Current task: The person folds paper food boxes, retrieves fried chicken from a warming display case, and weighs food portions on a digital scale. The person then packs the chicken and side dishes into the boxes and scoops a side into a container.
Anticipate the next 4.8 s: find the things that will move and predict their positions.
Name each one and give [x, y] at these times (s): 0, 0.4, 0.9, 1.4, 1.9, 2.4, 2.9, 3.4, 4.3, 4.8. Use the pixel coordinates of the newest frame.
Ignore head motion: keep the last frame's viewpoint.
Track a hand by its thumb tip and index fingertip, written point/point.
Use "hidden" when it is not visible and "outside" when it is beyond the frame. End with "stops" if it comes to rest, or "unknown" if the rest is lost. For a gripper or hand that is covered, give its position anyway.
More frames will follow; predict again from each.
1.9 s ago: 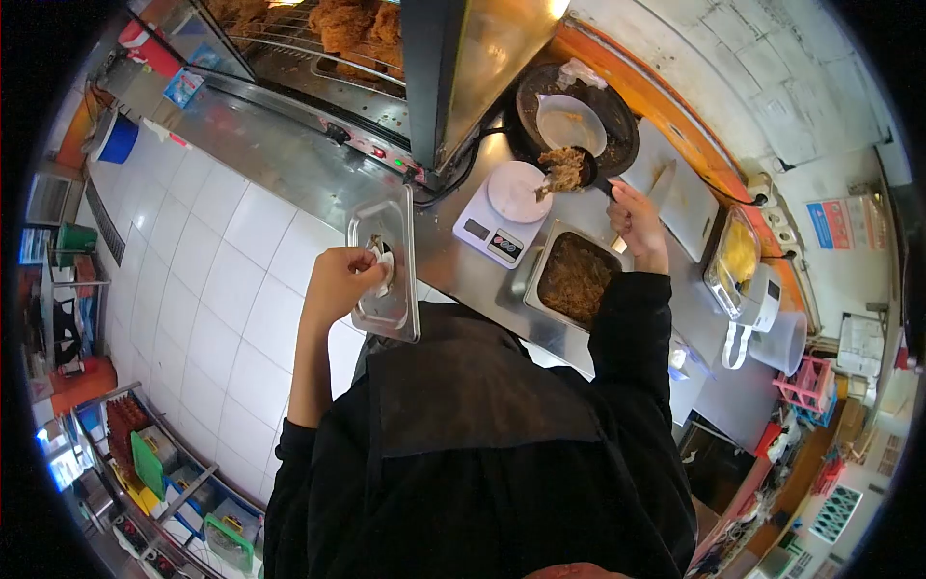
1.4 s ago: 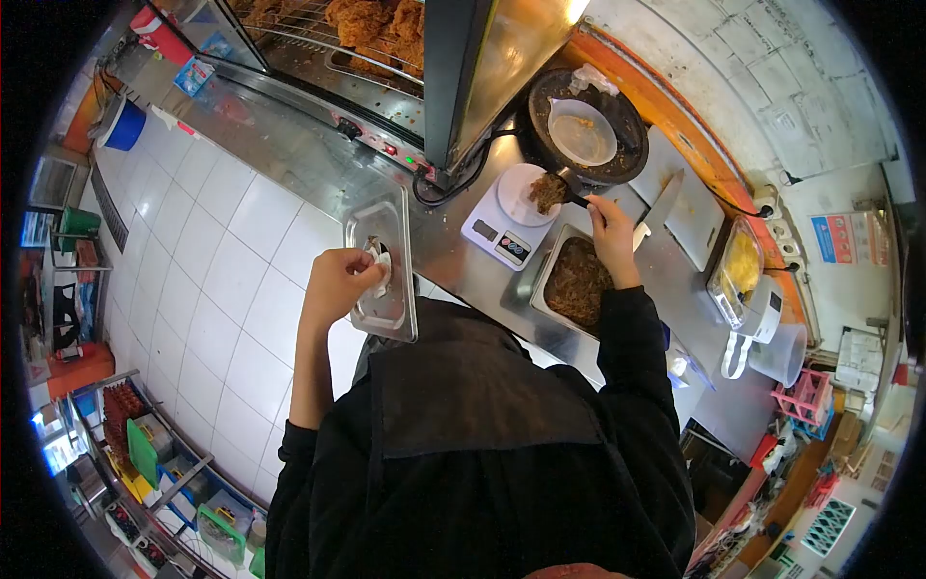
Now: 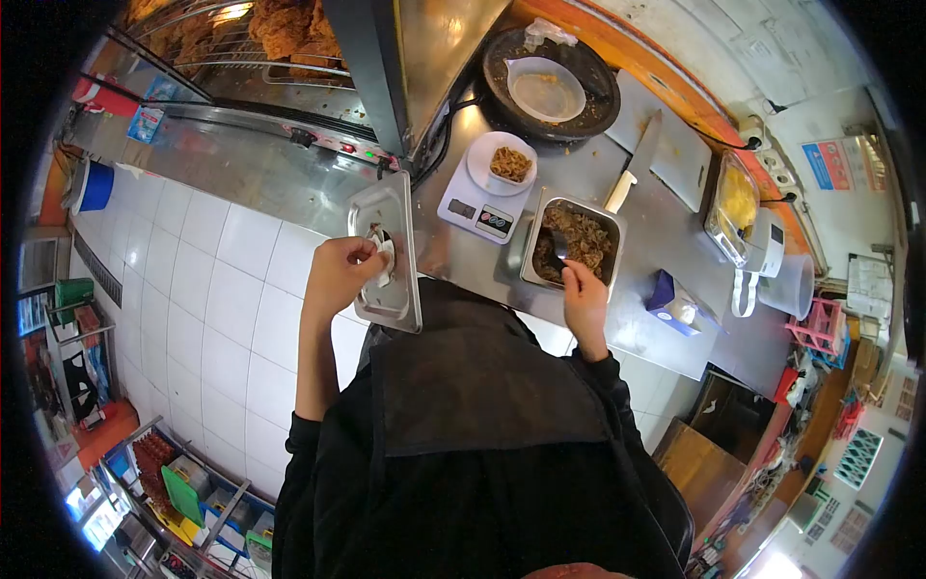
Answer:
steel pan lid: [385, 253] [385, 253] [376, 257] [413, 264] [531, 240] [577, 249] stops
black measuring scoop: [560, 248] [583, 243] [553, 171] [529, 152] [607, 260] [651, 286] [672, 278] [646, 247] [586, 248] [577, 247]
white tissue piece: [386, 256] [386, 256] [378, 261] [411, 265] [528, 238] [576, 245] [578, 249] [581, 227] [494, 205] [530, 274]
left hand: [382, 255]/[374, 263] [382, 256]/[373, 265] [375, 262]/[368, 269] [411, 266]/[400, 269] [527, 243]/[510, 236] [577, 251]/[565, 243] [568, 255]/[569, 243] [578, 244]/[572, 237] [493, 217]/[487, 207] [516, 276]/[510, 273]
right hand: [566, 271]/[564, 263] [603, 270]/[599, 266] [584, 201]/[582, 189] [558, 183]/[555, 168] [618, 298]/[620, 285] [647, 322]/[643, 315] [672, 317]/[668, 309] [659, 288]/[652, 275] [617, 286]/[617, 270] [551, 294]/[560, 259]

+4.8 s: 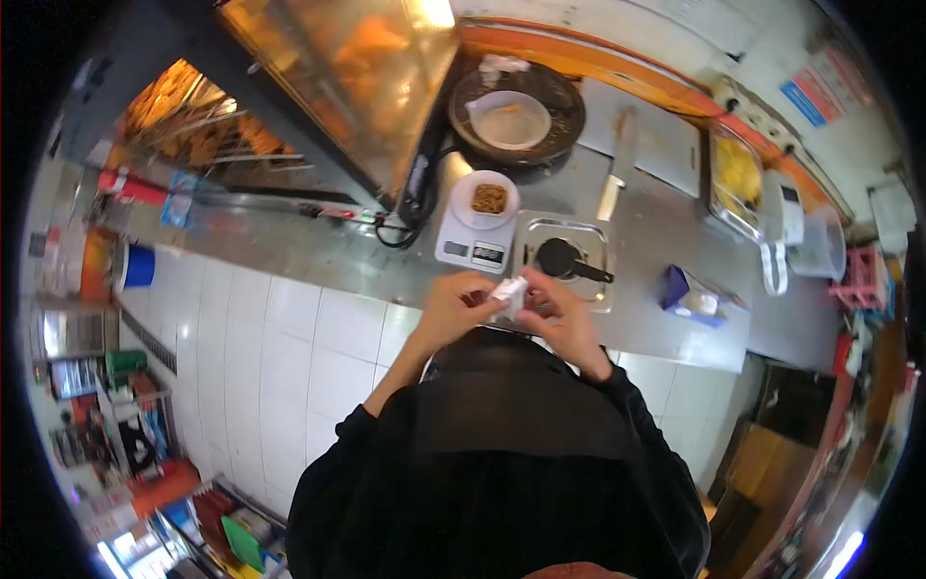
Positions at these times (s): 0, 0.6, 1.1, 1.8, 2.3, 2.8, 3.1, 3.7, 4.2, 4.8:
steel pan lid: [563, 262] [563, 262] [563, 262] [494, 277] [235, 247] [198, 155] [201, 135] [196, 130] hidden hidden
black measuring scoop: [563, 261] [563, 261] [563, 261] [489, 256] [218, 233] [186, 151] [188, 139] [183, 138] hidden hidden
steel pan of shredded meat: [563, 268] [563, 268] [560, 269] [497, 283] [246, 257] [207, 163] [210, 146] [205, 135] hidden hidden
white tissue piece: [506, 294] [499, 283] [513, 295] [437, 329] [211, 311] [167, 199] [168, 172] [181, 154] [135, 199] [157, 167]
white tissue piece: hidden [620, 308] [609, 297] [565, 310] [271, 253] [212, 154] [214, 133] [202, 141] [250, 259] [354, 271]
sliding glass door: hidden hidden hidden hidden [165, 154] [165, 154] [165, 154] [165, 154] [172, 159] [201, 156]
left hand: [493, 298]/[488, 297] [499, 287]/[497, 288] [508, 295]/[510, 295] [440, 335]/[441, 340] [208, 309]/[215, 306] [163, 203]/[171, 198] [165, 175]/[171, 172] [187, 156]/[180, 158] [140, 192]/[138, 189] [158, 158]/[156, 157]
right hand: [529, 309]/[532, 275] [621, 313]/[626, 306] [615, 297]/[612, 298] [564, 317]/[559, 317] [278, 257]/[279, 258] [211, 156]/[215, 159] [212, 137]/[220, 136] [209, 145]/[203, 140] [261, 262]/[259, 254] [364, 276]/[367, 271]

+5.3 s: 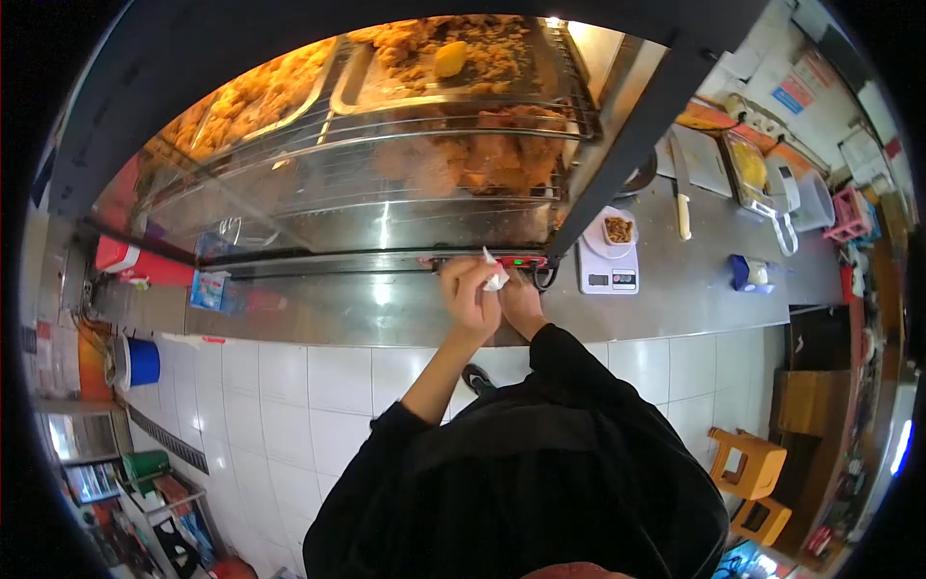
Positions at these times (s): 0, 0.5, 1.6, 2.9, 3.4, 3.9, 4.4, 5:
small clear cup of shredded meat: [618, 230] [618, 230] [648, 256] [781, 294] stops
white tissue piece: [517, 295] [506, 274] stops
white paper order label: hidden hidden outside [704, 254] stops
clear plastic glove: [581, 108] [581, 108] [581, 108] [581, 108] [586, 106] [670, 142] [727, 192] [715, 247]
left hand: [490, 274]/[487, 270] [498, 288]/[490, 273] outside [709, 239]/[711, 226] [601, 98]/[578, 107] [683, 123]/[681, 121] [761, 235]/[771, 224] [737, 290]/[743, 279]
right hand: [501, 287]/[498, 280] [537, 329]/[527, 313] [660, 272]/[663, 224] [795, 288]/[815, 261] [759, 282]/[763, 265] [726, 204]/[728, 187] [736, 215]/[724, 202] [739, 230]/[726, 233]

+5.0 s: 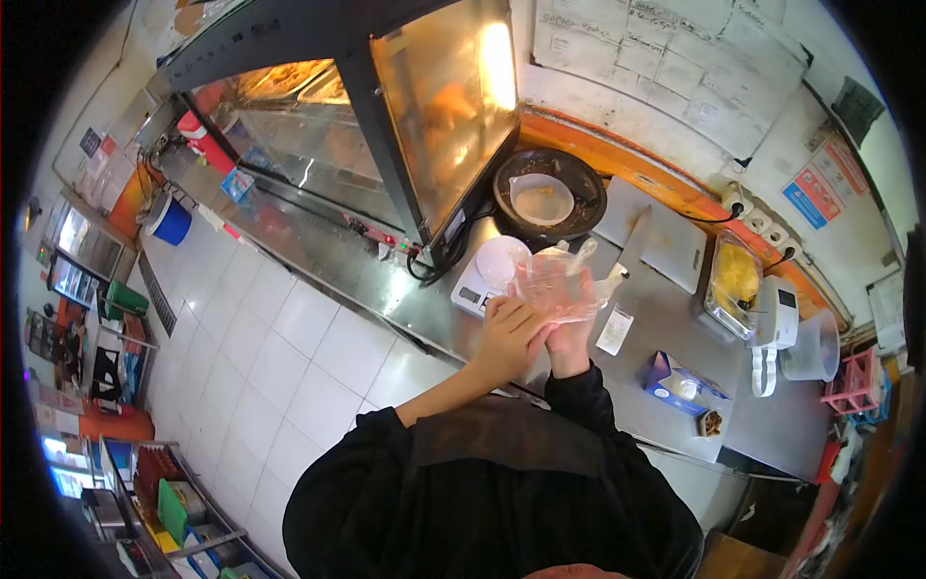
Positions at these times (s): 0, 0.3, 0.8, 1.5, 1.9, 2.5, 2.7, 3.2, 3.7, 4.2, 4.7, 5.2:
sliding glass door: [330, 145] [330, 145] [330, 145] [330, 145] [330, 145] [334, 136] [339, 124] [274, 119] [262, 124] [265, 124] [275, 125] [280, 124]
clear plastic glove: [564, 287] [563, 313] [550, 227] [524, 320] [513, 325] [511, 327] [502, 330] [335, 145] [334, 135] [333, 124] [331, 112] [523, 271]
clear plastic bowl: [541, 200] [541, 200] [537, 199] [492, 248] stops
handful of fried chicken bits: hidden hidden hidden hidden hidden hidden hidden hidden hidden hidden [306, 103] [508, 244]
left hand: [550, 330]/[558, 317] [553, 359]/[555, 353] [463, 384]/[445, 356] [338, 383]/[322, 362] [346, 280]/[336, 256] [362, 145]/[322, 129] [353, 144]/[317, 122] [286, 133]/[259, 123] stops
right hand: [591, 272]/[561, 264] [602, 284]/[564, 259] [534, 229]/[533, 222] [497, 311]/[501, 294] [480, 319]/[489, 301] [477, 313]/[490, 301] [470, 311]/[482, 294] [305, 129]/[300, 110] [408, 77]/[417, 67] [419, 78]/[427, 67] [294, 114]/[295, 96] [482, 253]/[494, 233]

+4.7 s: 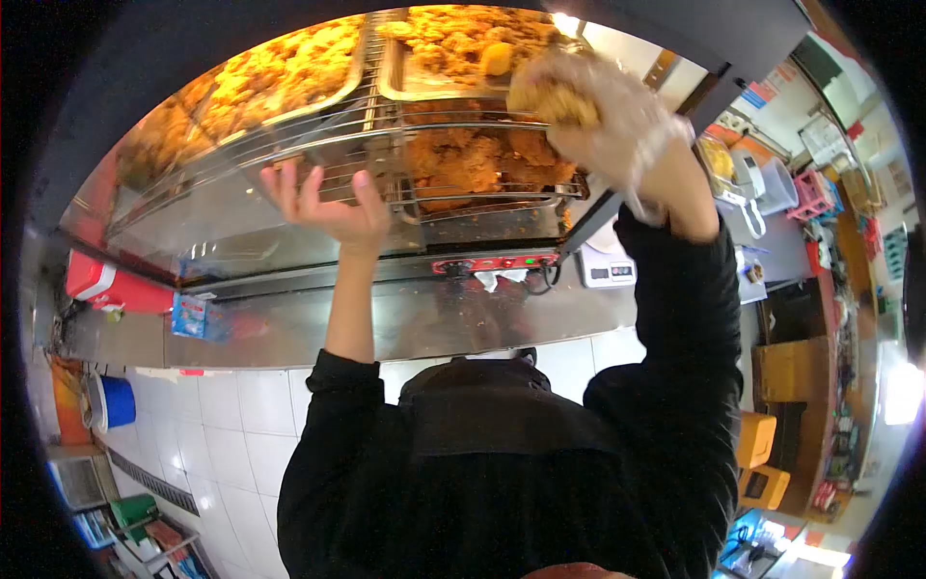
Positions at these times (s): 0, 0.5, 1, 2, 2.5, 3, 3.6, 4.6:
sliding glass door: [297, 174] [307, 167] [313, 167] [369, 159] [462, 166] stops
clear plastic glove: [608, 123] [665, 235] [664, 218] [669, 257] [685, 302] [660, 278] [668, 274] [648, 288]
handful of fried chicken bits: [554, 101] [657, 215] [622, 219] stops
left hand: [362, 172]/[317, 166] [367, 168]/[320, 166] [369, 168]/[317, 173] [430, 168]/[388, 162] [647, 331]/[654, 294] [696, 263]/[713, 245] unknown
right hand: [564, 126]/[549, 87] [641, 233]/[637, 211] [643, 217]/[649, 190] [639, 276]/[627, 247] [703, 275]/[714, 256] [697, 265]/[689, 245] [691, 258]/[693, 247] [658, 270]/[664, 258]

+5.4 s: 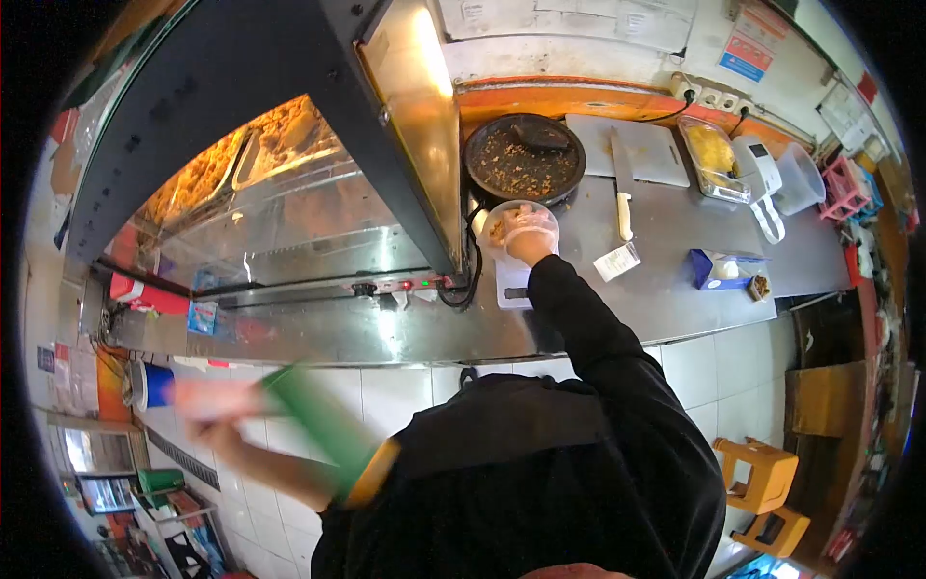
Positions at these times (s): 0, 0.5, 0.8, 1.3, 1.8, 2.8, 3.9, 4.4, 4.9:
small clear cup of shredded meat: [760, 288] [760, 288] [760, 288] [760, 288] [760, 288] [764, 286] [749, 270] [738, 262] [732, 270]
clear plastic glove: [528, 236] [537, 214] [603, 304] [634, 252] [552, 185] [562, 154] stops
handful of fried chicken bits: [511, 226] [515, 215] [584, 307] [625, 306] [625, 306] [652, 288] [685, 269] stops
orange, green and white paper box: [321, 430] [529, 336] [562, 324] [603, 293] [603, 293] [644, 260] [675, 247] stops
blue paper box with rice: [723, 269] [723, 269] [723, 269] [723, 269] [723, 269] [723, 269] [717, 244] [714, 253] [713, 264]
left hand: [236, 400]/[223, 388] [492, 337]/[490, 329] [530, 324]/[526, 314] [630, 295]/[615, 257] [557, 180]/[534, 137] [635, 267]/[624, 267] [734, 262]/[732, 239] [734, 275]/[733, 253] [726, 274]/[725, 249]
right hand: [494, 240]/[512, 218] [512, 227]/[515, 214] [583, 323]/[572, 302] [623, 246]/[635, 215] [640, 252]/[631, 239] [763, 303]/[783, 280] [765, 285]/[755, 253] [751, 275]/[744, 242] [744, 286]/[738, 250]

